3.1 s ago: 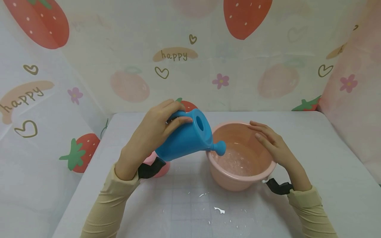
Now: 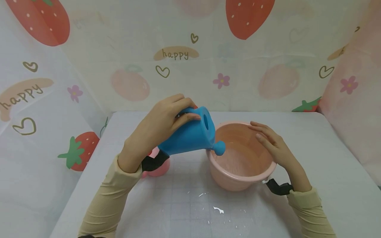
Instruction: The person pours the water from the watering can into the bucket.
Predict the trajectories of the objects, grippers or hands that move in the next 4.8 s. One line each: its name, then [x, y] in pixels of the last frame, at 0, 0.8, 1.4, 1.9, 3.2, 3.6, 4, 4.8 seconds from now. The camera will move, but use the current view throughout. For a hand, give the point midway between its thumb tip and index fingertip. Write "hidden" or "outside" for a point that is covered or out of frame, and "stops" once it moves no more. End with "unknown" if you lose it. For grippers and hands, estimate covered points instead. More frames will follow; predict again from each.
blue watering can: [188, 132] [189, 132] [191, 131] [192, 132] [189, 134] [188, 135] [186, 136] [182, 140]
left hand: [194, 116] [197, 117] [199, 118] [199, 118] [196, 120] [194, 119] [189, 121] [176, 127]

